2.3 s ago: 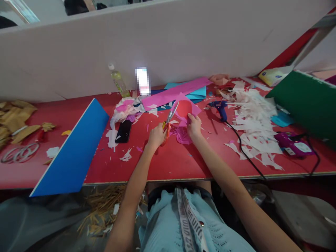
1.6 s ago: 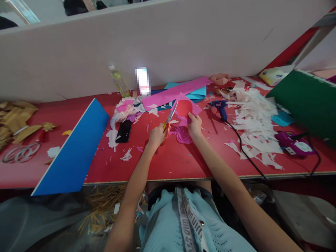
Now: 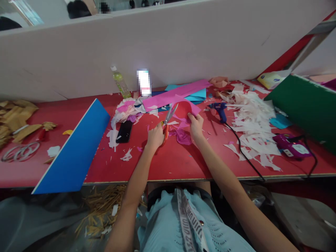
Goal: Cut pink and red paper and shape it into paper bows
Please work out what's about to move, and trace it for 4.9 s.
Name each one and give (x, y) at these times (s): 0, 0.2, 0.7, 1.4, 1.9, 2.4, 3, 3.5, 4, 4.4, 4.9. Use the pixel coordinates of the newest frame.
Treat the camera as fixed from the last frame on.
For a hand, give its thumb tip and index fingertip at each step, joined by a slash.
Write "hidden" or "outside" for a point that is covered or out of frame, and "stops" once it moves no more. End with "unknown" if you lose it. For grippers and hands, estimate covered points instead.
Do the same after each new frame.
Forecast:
pink paper with red heart cutout: (184, 109) (184, 109) (181, 112) (180, 112) (181, 112) (181, 112) (180, 112) (183, 110) (178, 114) stops
right hand: (189, 114)/(188, 113) (189, 114)/(189, 114) (186, 116)/(185, 117) (185, 116)/(184, 117) (186, 116)/(185, 116) (186, 116)/(186, 116) (186, 115)/(185, 116) (189, 114)/(188, 114) (183, 117)/(182, 116) stops

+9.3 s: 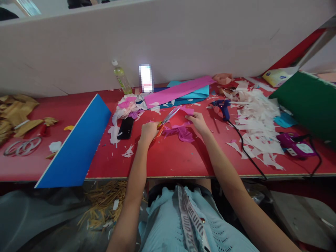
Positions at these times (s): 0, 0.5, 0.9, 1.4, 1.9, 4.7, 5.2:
scissors with yellow and orange handles: (163, 122) (163, 122) (161, 122) (163, 122) (162, 122) (149, 126) (149, 126)
pink paper with red heart cutout: (181, 115) (180, 115) (180, 115) (177, 118) (177, 118) (169, 119) (170, 120)
left hand: (163, 127)/(160, 126) (162, 128)/(159, 128) (160, 126)/(157, 126) (161, 126)/(160, 122) (161, 127)/(160, 125) (162, 120)/(164, 118) unknown
right hand: (185, 117)/(184, 117) (185, 117)/(183, 116) (185, 118)/(183, 116) (183, 119)/(182, 120) (183, 119)/(181, 120) (173, 125)/(174, 125) (174, 123)/(176, 126)

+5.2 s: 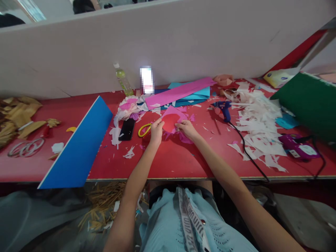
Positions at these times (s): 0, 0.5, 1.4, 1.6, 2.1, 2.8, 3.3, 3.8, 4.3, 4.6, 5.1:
scissors with yellow and orange handles: (150, 127) (150, 127) (155, 129) (156, 129) (157, 128) (151, 115) (159, 118) (164, 121) stops
pink paper with red heart cutout: (171, 121) (171, 121) (179, 114) (179, 115) (179, 115) (179, 114) stops
right hand: (175, 124)/(177, 127) (175, 124)/(178, 127) (182, 120)/(184, 122) stops

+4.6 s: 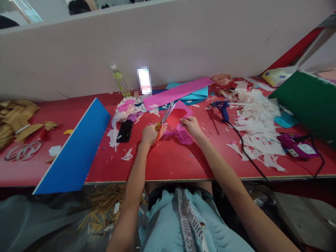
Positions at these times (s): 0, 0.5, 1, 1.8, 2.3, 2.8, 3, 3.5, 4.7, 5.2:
left hand: (164, 127)/(161, 131) (164, 128)/(160, 132) (165, 128)/(160, 133) (166, 128)/(160, 134) (161, 130)/(159, 130) (160, 131)/(158, 130) (160, 131)/(158, 130) (161, 130)/(158, 128) (154, 128)/(154, 124) (158, 131)/(157, 126)

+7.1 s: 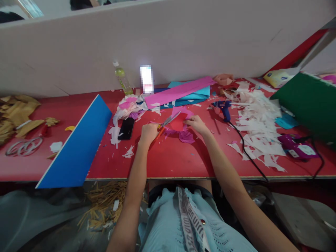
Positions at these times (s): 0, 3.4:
scissors with yellow and orange handles: (164, 125) (152, 126)
pink paper with red heart cutout: (180, 118) (172, 121)
right hand: (184, 122)/(184, 125) (177, 126)/(176, 126)

